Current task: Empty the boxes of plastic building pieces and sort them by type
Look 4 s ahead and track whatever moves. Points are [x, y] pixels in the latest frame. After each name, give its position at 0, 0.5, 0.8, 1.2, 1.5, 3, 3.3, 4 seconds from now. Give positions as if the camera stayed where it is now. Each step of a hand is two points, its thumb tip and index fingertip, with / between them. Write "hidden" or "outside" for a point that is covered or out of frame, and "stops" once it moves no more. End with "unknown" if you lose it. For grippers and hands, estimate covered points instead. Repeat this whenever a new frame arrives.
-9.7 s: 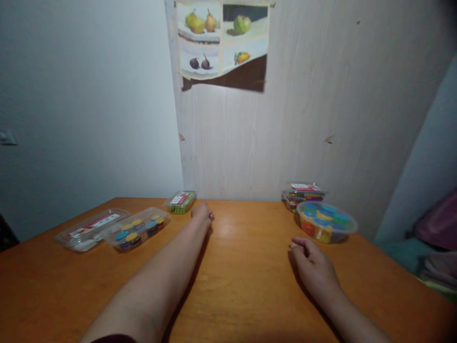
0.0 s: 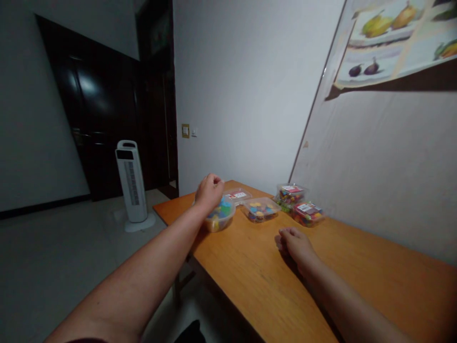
round clear plastic bowl: [218, 216] [221, 221] [223, 223] [234, 227] [235, 228] [236, 224] [238, 223] [245, 225]
round clear lid: [221, 208] [222, 212] [223, 215] [233, 220] [235, 222] [234, 218] [237, 217] [244, 217]
bunch of blue, green and yellow snowflake discs: [220, 212] [222, 217] [223, 220] [233, 223] [234, 225] [235, 221] [237, 220] [244, 222]
right hand: [277, 230]/[283, 238] [236, 230]/[237, 217] [238, 235]/[237, 224] [238, 246]/[238, 232] [241, 244]/[239, 232] [237, 237]/[241, 240] [241, 234]/[243, 239] [268, 224]/[264, 220]

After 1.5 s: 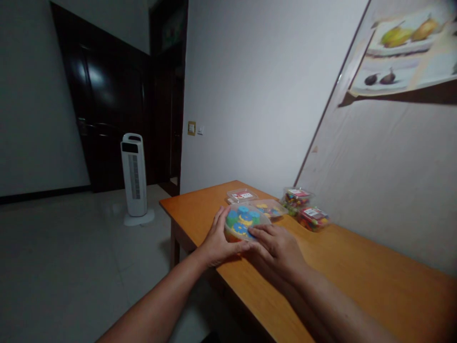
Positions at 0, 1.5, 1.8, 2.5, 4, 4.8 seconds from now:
round clear plastic bowl: [244, 228] [244, 224] [246, 223] [253, 226] [260, 222] [256, 230]
round clear lid: [245, 221] [244, 217] [246, 216] [254, 217] [260, 214] [260, 197]
bunch of blue, green and yellow snowflake discs: [243, 224] [244, 220] [246, 219] [253, 222] [262, 218] [256, 226]
right hand: [252, 244]/[249, 231] [247, 237]/[250, 240] [251, 234]/[252, 239] [278, 225]/[273, 222] [267, 234]/[269, 237] [269, 239]/[267, 240]

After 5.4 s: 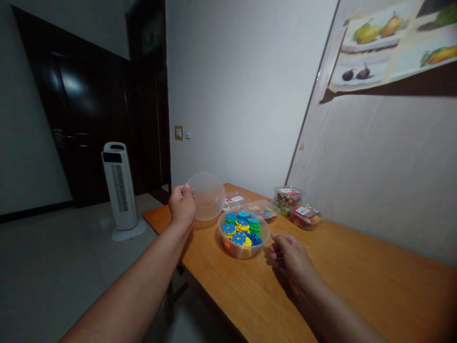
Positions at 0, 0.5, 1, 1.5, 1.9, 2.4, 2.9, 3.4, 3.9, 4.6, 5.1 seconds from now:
rectangular clear tub of stacked discs: [261, 212] [261, 212] [261, 212] [261, 212] [261, 212] [261, 212] [261, 212] [261, 212] [261, 212] [250, 219] [235, 236]
rectangular clear lid: [261, 208] [261, 208] [261, 208] [261, 208] [261, 208] [261, 208] [262, 210] [243, 221] [271, 273] stops
round clear plastic bowl: [243, 235] [243, 235] [243, 235] [243, 235] [243, 235] [251, 240] [306, 244] [293, 226] [304, 225] [294, 216] [270, 210]
round clear lid: [205, 196] [207, 188] [222, 186] [225, 191] stops
bunch of blue, green and yellow snowflake discs: [242, 232] [242, 232] [242, 232] [242, 232] [242, 232] [249, 238] [302, 242] [289, 226] [301, 226] [292, 218] [269, 212]
left hand: [188, 185]/[191, 188] [197, 186]/[198, 184] [212, 176]/[211, 179] [219, 188]/[218, 189] [225, 192]/[224, 195] [246, 199]/[246, 200] [263, 224]/[257, 213] [227, 225]/[234, 220] [243, 284]/[260, 262] [240, 230]/[242, 230] [216, 246]/[217, 243]
right hand: [272, 235]/[275, 244] [281, 240]/[282, 244] [280, 240]/[280, 249] [280, 242]/[280, 252] [278, 231]/[274, 243] [267, 251]/[260, 260] [317, 261]/[311, 257] [298, 244]/[292, 238] [308, 237]/[298, 229] [296, 231]/[293, 224] [274, 222]/[277, 207]

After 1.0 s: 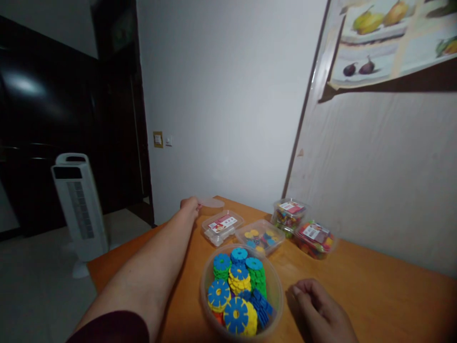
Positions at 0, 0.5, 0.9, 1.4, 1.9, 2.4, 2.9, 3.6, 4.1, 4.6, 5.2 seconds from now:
rectangular clear tub of stacked discs: [260, 239] [260, 239] [260, 239] [260, 239] [260, 239] [260, 239] [260, 239] [248, 259] [229, 302] stops
rectangular clear lid: [260, 234] [260, 234] [260, 234] [260, 234] [261, 237] [239, 264] outside outside stops
round clear plastic bowl: [241, 293] [241, 293] [241, 293] [254, 304] [336, 302] [310, 268] [330, 274] [311, 253] [275, 243] [266, 236] [264, 236]
bunch of blue, green and yellow snowflake discs: [239, 290] [239, 290] [239, 290] [251, 302] [330, 299] [304, 266] [324, 272] [305, 252] [272, 243] [260, 249] [255, 260]
left hand: [197, 193]/[196, 196] [206, 207]/[204, 209] [212, 216]/[211, 220] [241, 227]/[241, 227] [266, 262]/[257, 243] [217, 279]/[227, 266] outside [237, 280]/[239, 280] [200, 327]/[201, 320] [213, 340]/[205, 269] [205, 255]/[209, 245]
right hand: [293, 290]/[294, 302] [293, 292]/[294, 303] [292, 282]/[286, 296] [281, 322]/outside [362, 338]/[342, 317] [322, 300]/[308, 283] [341, 296]/[317, 272] [318, 280]/[307, 260] [283, 262]/[283, 234] [280, 247]/[292, 226] [280, 249]/[292, 223]

